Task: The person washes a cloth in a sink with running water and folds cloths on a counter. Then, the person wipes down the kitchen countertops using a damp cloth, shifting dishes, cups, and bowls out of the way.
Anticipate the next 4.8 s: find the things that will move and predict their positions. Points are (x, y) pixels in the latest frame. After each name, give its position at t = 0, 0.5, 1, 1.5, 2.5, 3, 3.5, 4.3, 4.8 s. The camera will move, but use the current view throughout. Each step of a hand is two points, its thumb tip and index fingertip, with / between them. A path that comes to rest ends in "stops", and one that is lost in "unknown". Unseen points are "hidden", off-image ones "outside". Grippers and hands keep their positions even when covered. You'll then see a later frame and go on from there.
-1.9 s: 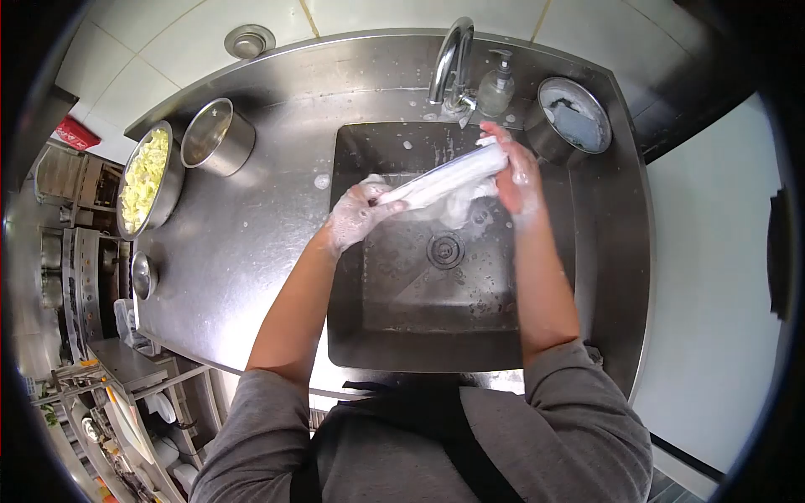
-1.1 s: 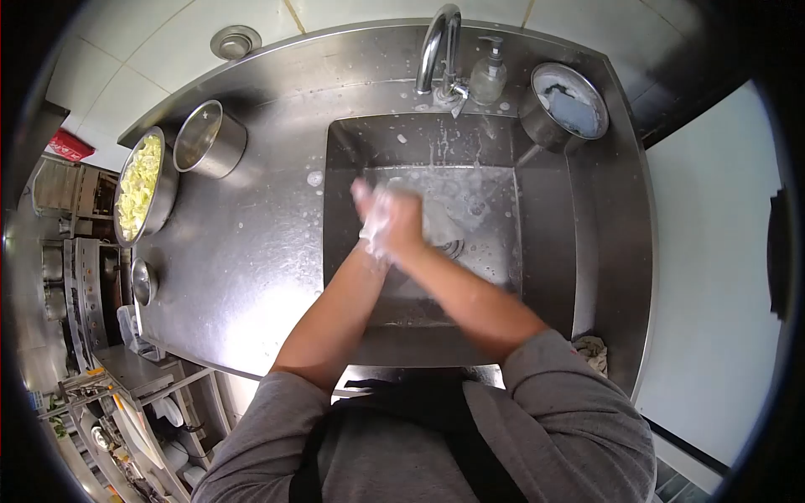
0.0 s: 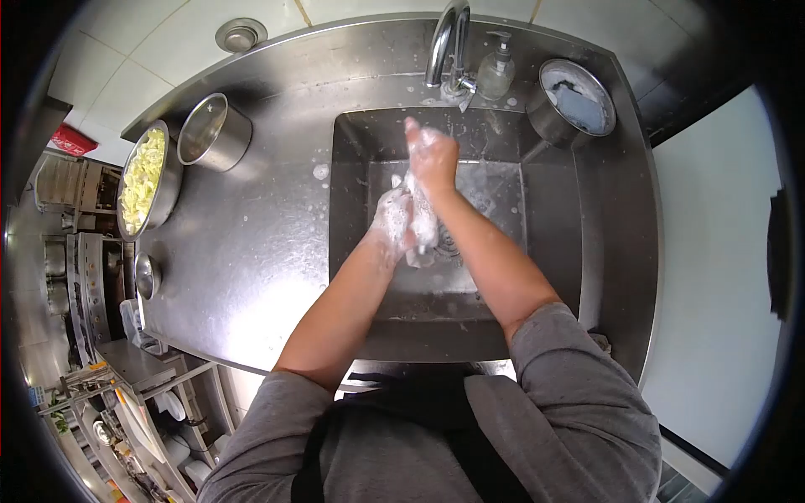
white cloth with pink print: (420, 214) (416, 203) (397, 196) (419, 204) (418, 199) (409, 198) (411, 196) (415, 180) (441, 180)
left hand: (402, 171)/(415, 184) (389, 161)/(419, 171) (376, 162)/(400, 160) (415, 176)/(432, 183) (428, 169)/(421, 181) (397, 176)/(398, 179) (400, 160)/(413, 160) (403, 172)/(408, 169) (407, 141)/(427, 144)
right hand: (388, 142)/(399, 166) (415, 122)/(422, 139) (392, 199)/(389, 201) (423, 134)/(424, 151) (401, 146)/(407, 162) (402, 178)/(417, 174) (392, 138)/(399, 158) (421, 151)/(423, 142) (453, 99)/(462, 101)

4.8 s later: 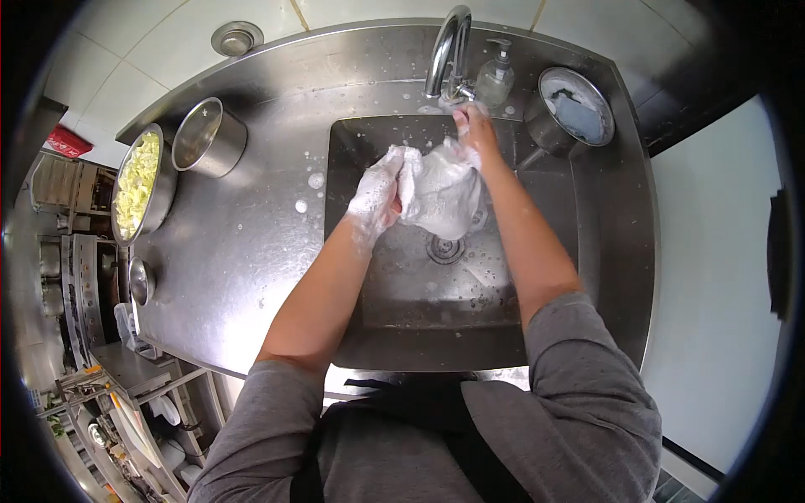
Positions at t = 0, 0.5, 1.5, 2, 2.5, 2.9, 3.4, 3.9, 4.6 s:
white cloth with pink print: (439, 191) (415, 188) (430, 159) (402, 194) (433, 158) (408, 161) (415, 162) (406, 183) (411, 154)
left hand: (405, 151)/(425, 155) (422, 153)/(424, 147) (400, 156)/(403, 151) (386, 170)/(391, 173) (431, 170)/(428, 148) (383, 144)/(426, 155) (384, 134)/(400, 129) (438, 190)/(437, 192) (406, 167)/(401, 144)
right hand: (452, 107)/(460, 110) (395, 144)/(392, 151) (450, 113)/(443, 118) (398, 137)/(414, 149) (450, 150)/(448, 153) (403, 166)/(411, 158) (430, 114)/(423, 123) (386, 136)/(386, 146) (423, 154)/(418, 142)

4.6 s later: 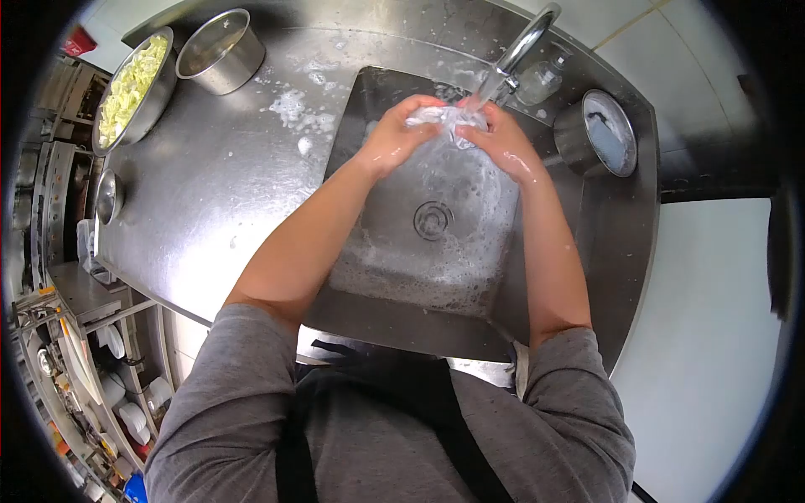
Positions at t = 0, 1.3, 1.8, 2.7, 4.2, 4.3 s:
white cloth with pink print: (448, 122) (452, 134) (426, 129) (452, 142) (447, 144) (446, 147)
left hand: (439, 132)/(440, 109) (456, 84)/(457, 92) (442, 113)/(434, 109) (447, 158)/(453, 132) (451, 163)/(442, 155) (453, 164)/(439, 147)
right hand: (462, 125)/(458, 112) (465, 109)/(465, 102) (480, 93)/(474, 85) (472, 128)/(441, 123) (442, 90)/(443, 112) (451, 94)/(440, 114)

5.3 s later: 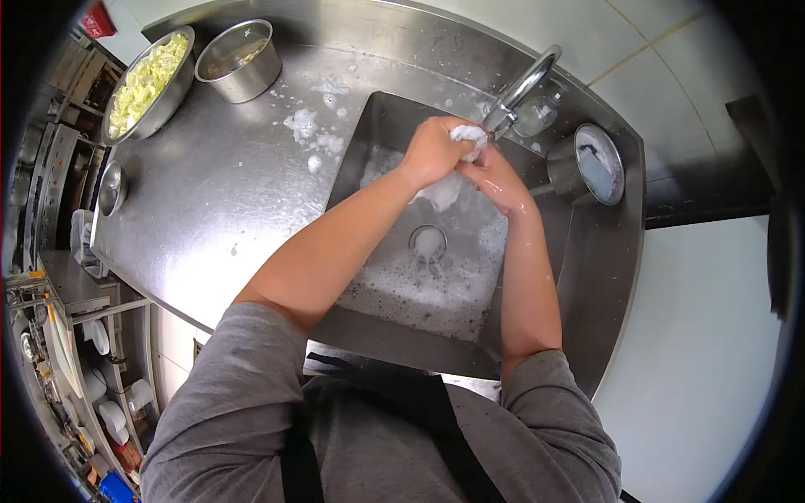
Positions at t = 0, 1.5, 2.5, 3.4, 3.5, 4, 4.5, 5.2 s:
white cloth with pink print: (455, 161) (429, 150) (449, 150) (447, 175) (448, 175) (447, 139) (422, 220) (400, 228)
left hand: (471, 143)/(472, 140) (432, 123)/(456, 128) (441, 123)/(466, 152) (467, 204)/(456, 194) (466, 198)/(454, 181) (436, 112)/(455, 117) (410, 195)/(444, 189) (413, 237)/(401, 230)
right hand: (455, 158)/(456, 145) (471, 151)/(468, 150) (444, 138)/(457, 135) (434, 128)/(431, 148) (446, 123)/(440, 142) (451, 132)/(456, 129) (421, 173)/(427, 127) (398, 189)/(401, 189)

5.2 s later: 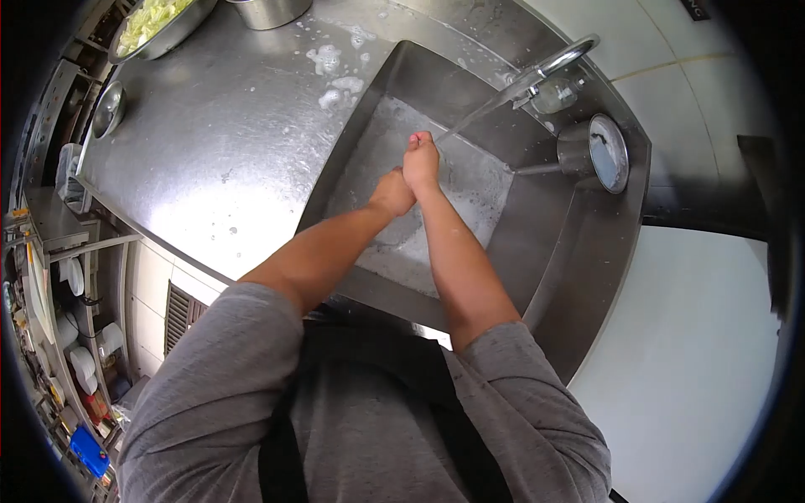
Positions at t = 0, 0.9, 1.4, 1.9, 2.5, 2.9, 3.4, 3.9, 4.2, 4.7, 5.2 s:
white cloth with pink print: (407, 174) (346, 181) (287, 170) (251, 192) (207, 248) (153, 314) (137, 412) (125, 450) (140, 473) outside outside
left hand: (420, 185)/(407, 177) (361, 193)/(350, 164) (290, 173)/(285, 150) (237, 199)/(244, 179) (174, 273)/(182, 246) (116, 363)/(122, 336) (132, 454)/(126, 445) (144, 482)/(138, 481) (139, 490)/(138, 492) outside outside
right hand: (414, 135)/(416, 135) (508, 75)/(494, 70) (509, 79)/(502, 73) (528, 89)/(531, 94) (496, 88)/(503, 89) (412, 252)/(415, 239) (124, 416)/(116, 410) (102, 460)/(103, 460) (136, 495)/(139, 496) outside outside

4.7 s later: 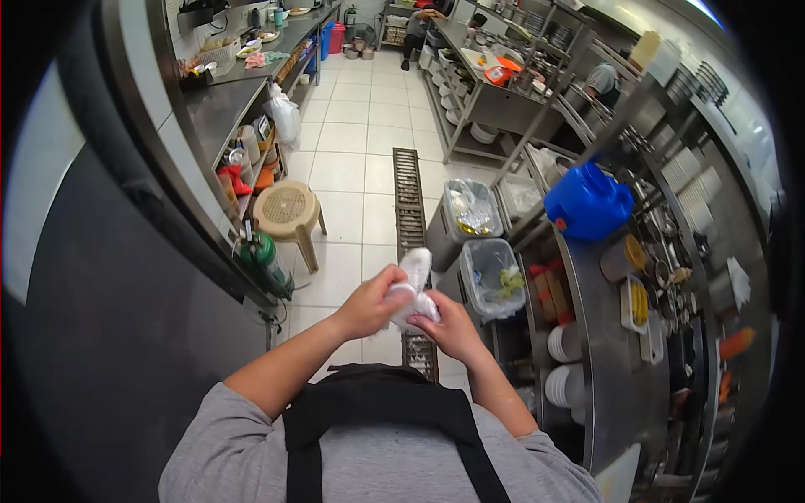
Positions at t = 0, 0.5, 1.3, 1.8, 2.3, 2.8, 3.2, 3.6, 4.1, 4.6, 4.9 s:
white cloth with pink print: (413, 293) (389, 157) (319, 94) (281, 70) (248, 83) stops
left hand: (399, 290)/(401, 283) (348, 145)/(345, 145) (287, 83)/(284, 84) (260, 67)/(256, 69) (234, 64)/(235, 70) (273, 97)/(279, 100) (276, 102)/(280, 109) (302, 74)/(295, 76) (292, 69)/(289, 68) (289, 72)/(289, 74) (292, 76)/(292, 78)
right hand: (410, 316)/(424, 299) (421, 109)/(418, 112) (349, 65)/(347, 66) (290, 36)/(289, 37) (252, 63)/(249, 60) (283, 65)/(283, 70) (298, 88)/(298, 92) (302, 70)/(299, 74) (340, 55)/(341, 58) (328, 52)/(331, 54) (316, 51)/(320, 52)

